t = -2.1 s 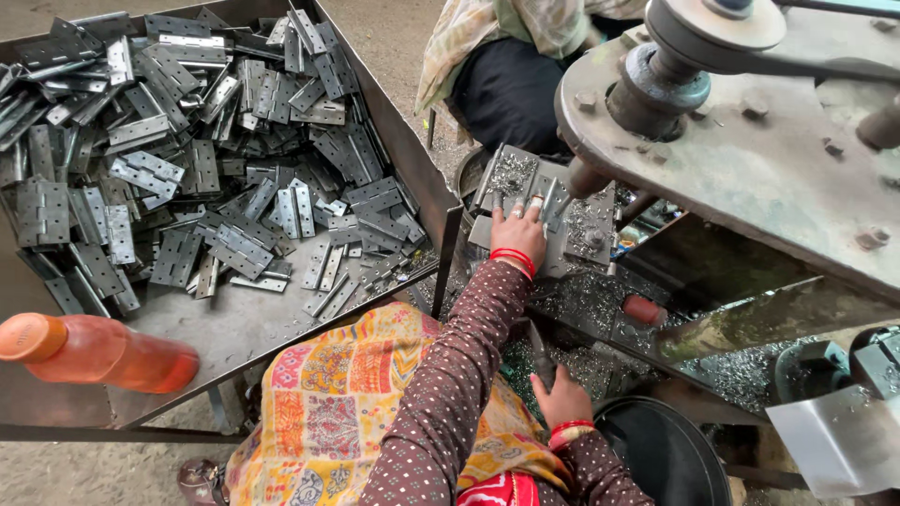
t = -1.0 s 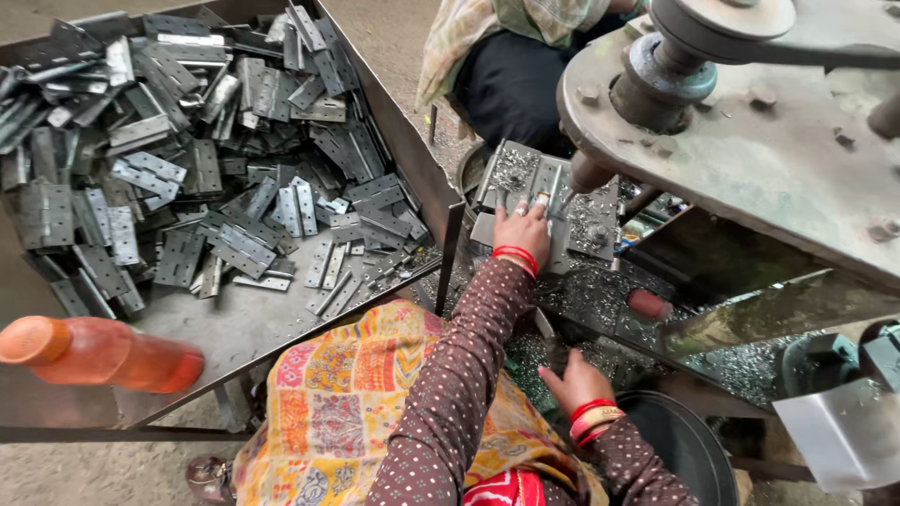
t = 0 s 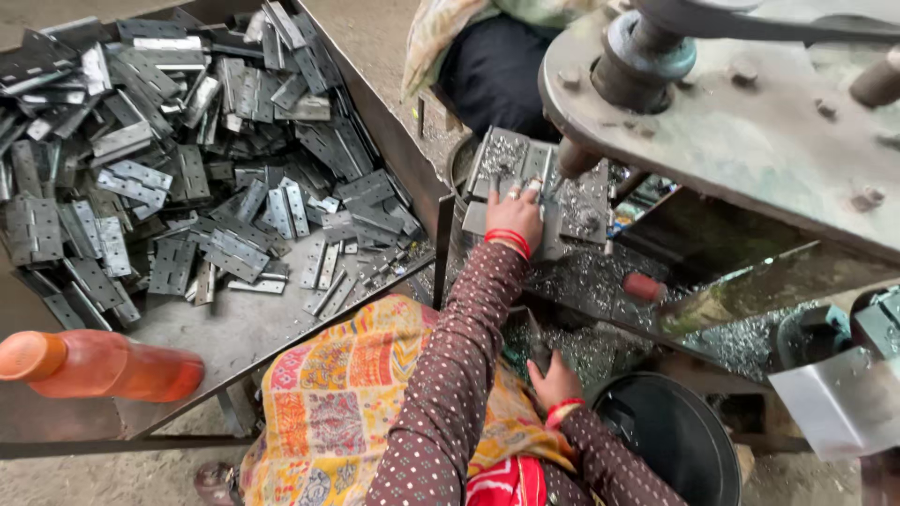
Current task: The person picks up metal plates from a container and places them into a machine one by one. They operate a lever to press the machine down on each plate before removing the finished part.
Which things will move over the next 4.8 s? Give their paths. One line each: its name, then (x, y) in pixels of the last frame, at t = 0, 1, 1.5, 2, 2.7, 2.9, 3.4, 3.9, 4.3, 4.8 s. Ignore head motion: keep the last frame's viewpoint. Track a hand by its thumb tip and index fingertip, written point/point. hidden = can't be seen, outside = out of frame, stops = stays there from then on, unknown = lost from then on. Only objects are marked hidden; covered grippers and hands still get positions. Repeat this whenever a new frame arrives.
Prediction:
steel hinge with holes: (540, 170) (512, 217) (530, 218) (534, 212) (532, 214) (538, 212) (543, 201) (541, 185) (540, 185) (557, 168)
left hand: (536, 216)/(534, 220) (553, 248)/(552, 228) (539, 245)/(524, 226) (535, 234)/(529, 225) (531, 236)/(524, 228) (531, 242)/(527, 235) (532, 231)/(530, 226) (532, 220)/(531, 214) (530, 231)/(529, 228) (544, 219)/(541, 215)

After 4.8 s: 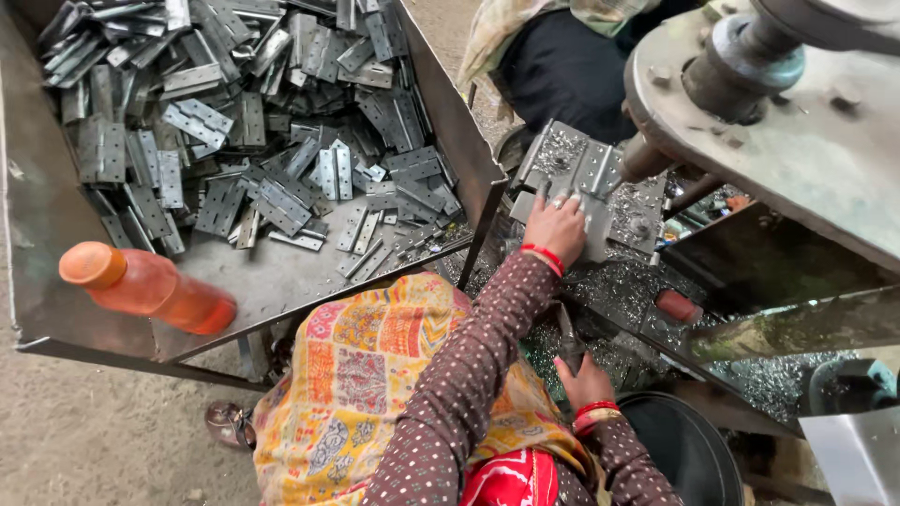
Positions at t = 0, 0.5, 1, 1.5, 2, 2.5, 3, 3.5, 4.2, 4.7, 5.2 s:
steel hinge with holes: (419, 195) (419, 195) (419, 195) (419, 195) (395, 202) (399, 213) (393, 208) (592, 231) (596, 222) (602, 219) (603, 214)
left hand: (581, 222)/(577, 218) (575, 216)/(571, 219) (571, 222)/(572, 210) (403, 212)/(411, 189) (389, 232)/(390, 219) (400, 232)/(399, 223) (401, 243)/(400, 228) (570, 269)/(575, 243) (572, 246)/(564, 231) (573, 252)/(568, 235) (580, 238)/(576, 227)

